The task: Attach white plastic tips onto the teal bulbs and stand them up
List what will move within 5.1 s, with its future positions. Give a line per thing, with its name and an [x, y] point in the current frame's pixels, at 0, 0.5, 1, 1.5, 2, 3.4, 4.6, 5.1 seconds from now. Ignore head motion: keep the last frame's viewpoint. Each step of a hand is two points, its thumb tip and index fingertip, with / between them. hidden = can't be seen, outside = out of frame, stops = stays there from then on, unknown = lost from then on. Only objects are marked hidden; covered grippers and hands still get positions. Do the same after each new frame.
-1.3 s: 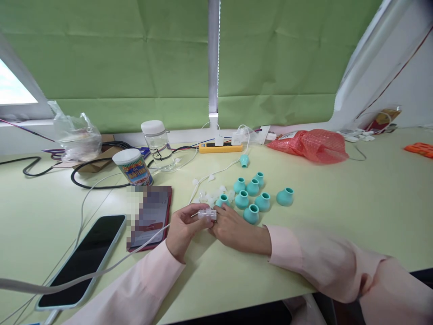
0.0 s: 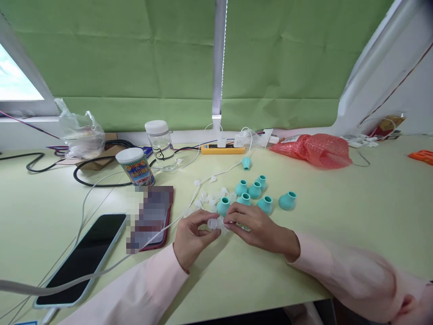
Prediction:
teal bulb: [223, 206] [223, 206] [223, 206] [223, 206] [223, 206] hidden [207, 231] [211, 234]
clear plastic connector: [215, 223] [214, 222] [216, 223] [218, 225] [218, 224] [223, 209] [229, 222] [227, 228]
left hand: [223, 232]/[222, 218] [223, 232]/[220, 218] [223, 232]/[220, 218] [224, 234]/[220, 219] [224, 234]/[220, 220] [223, 234]/[231, 220] [223, 232]/[220, 221] [228, 233]/[225, 234]
right hand: [229, 225]/[225, 225] [227, 228]/[224, 227] [226, 226]/[227, 228] [223, 223]/[222, 229] [223, 224]/[222, 228] [225, 216]/[218, 203] [235, 228]/[223, 218] [242, 236]/[228, 237]

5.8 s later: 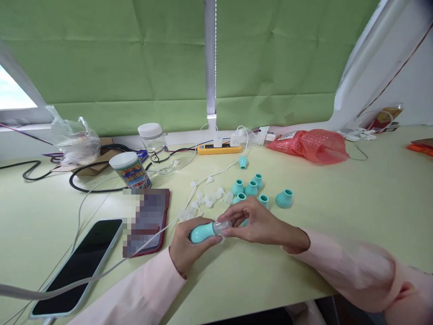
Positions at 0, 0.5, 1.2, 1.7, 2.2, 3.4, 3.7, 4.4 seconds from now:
teal bulb: [202, 233] [200, 234] [189, 222] [193, 227] [194, 230] [250, 164] [266, 168] hidden
clear plastic connector: [222, 227] [219, 225] [206, 213] [211, 218] [214, 223] [264, 151] [269, 157] hidden
white plastic tip: hidden hidden [229, 221] [227, 219] [225, 217] [272, 142] [270, 150] [273, 154]
left hand: [222, 237]/[216, 227] [219, 236]/[213, 224] [206, 220]/[202, 214] [210, 225]/[208, 216] [213, 230]/[210, 223] [210, 231]/[217, 216] [208, 245]/[231, 233] [216, 237]/[223, 233]
right hand: [223, 234]/[216, 224] [220, 237]/[216, 224] [230, 212]/[221, 208] [231, 223]/[235, 226] [228, 231]/[227, 219] [267, 143]/[273, 149] [268, 150]/[275, 155] [246, 202]/[241, 195]

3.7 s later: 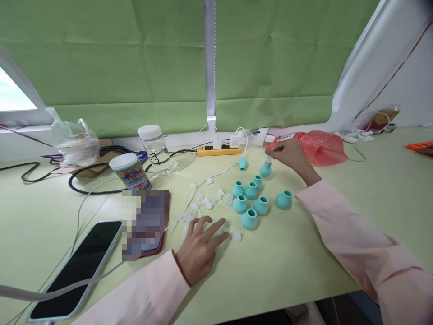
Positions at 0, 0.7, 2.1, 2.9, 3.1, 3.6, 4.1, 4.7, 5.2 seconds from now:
left hand: [208, 247]/[231, 235] [216, 239]/[223, 235] [206, 229]/[211, 219] [212, 228]/[209, 223] [212, 226]/[209, 224] [209, 221]/[210, 228] [208, 219]/[210, 230] [209, 222]/[211, 226] [212, 230]/[211, 220]
right hand: [267, 151]/[274, 157] [246, 204]/[240, 197] [236, 223]/[239, 232] [218, 226]/[210, 225] [219, 222]/[213, 221] [219, 225]/[213, 227] [216, 227]/[209, 220] [221, 219]/[218, 202] [242, 203]/[246, 201]

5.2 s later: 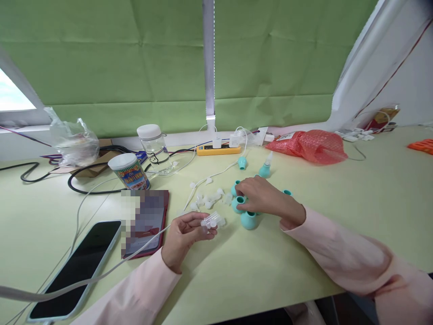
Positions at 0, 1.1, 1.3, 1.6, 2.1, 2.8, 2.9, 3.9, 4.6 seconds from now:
teal bulb: [239, 205] [229, 225] [228, 220] [228, 218] [229, 222] [229, 223] [230, 223] [228, 228] [231, 228]
clear plastic connector: [210, 221] [204, 223] [204, 216] [206, 216] [209, 224] [210, 225] [210, 224] [210, 230] [215, 235]
left hand: [211, 229]/[211, 219] [207, 217]/[203, 219] [208, 219]/[204, 205] [206, 220]/[198, 212] [214, 225]/[212, 221] [212, 226]/[214, 223] [213, 226]/[213, 224] [216, 236]/[215, 227] [214, 244]/[219, 238]
right hand: [242, 202]/[246, 200] [222, 233]/[218, 231] [219, 228]/[217, 223] [223, 223]/[224, 221] [232, 224]/[231, 224] [234, 223]/[231, 223] [234, 224]/[232, 225] [231, 236]/[228, 234] [234, 245]/[233, 239]

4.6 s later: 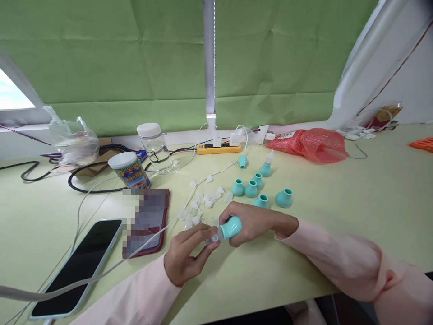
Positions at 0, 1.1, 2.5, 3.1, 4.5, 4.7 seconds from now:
teal bulb: [231, 227] [241, 205] [232, 223] [230, 222] [245, 178] [246, 177]
clear plastic connector: [215, 235] [221, 213] [217, 223] [216, 220] [246, 168] [247, 168]
white plastic tip: hidden hidden [204, 221] [202, 217] [247, 163] [247, 163]
left hand: [214, 244]/[219, 237] [195, 219]/[199, 207] [208, 225]/[207, 217] [205, 222]/[207, 213] [206, 228]/[210, 228] [207, 227]/[209, 226]
right hand: [235, 244]/[234, 239] [230, 222]/[226, 214] [225, 228]/[225, 226] [217, 232]/[216, 224] [246, 172]/[248, 168] [247, 166]/[248, 157]

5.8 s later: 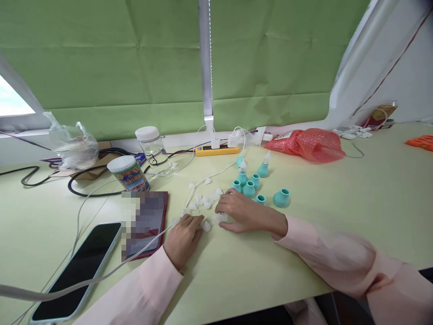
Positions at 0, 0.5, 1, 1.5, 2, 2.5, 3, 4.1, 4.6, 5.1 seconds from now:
clear plastic connector: [221, 218] [212, 215] [211, 223] [212, 224] [212, 228] [211, 230] [210, 230] [210, 226] [204, 220] [203, 225]
left hand: [200, 227]/[206, 221] [197, 223]/[202, 222] [202, 231]/[203, 228] [203, 232]/[206, 223] [208, 239]/[208, 238] [208, 239]/[203, 242] [208, 234]/[210, 226] [207, 233]/[211, 224] [200, 228]/[203, 218] [203, 232]/[205, 221]
right hand: [221, 223]/[222, 219] [210, 215]/[208, 213] [208, 219]/[207, 225] [208, 216]/[209, 229] [208, 214]/[214, 231] [207, 217]/[212, 234] [208, 216]/[213, 233] [207, 215]/[210, 230] [213, 201]/[209, 209] unknown

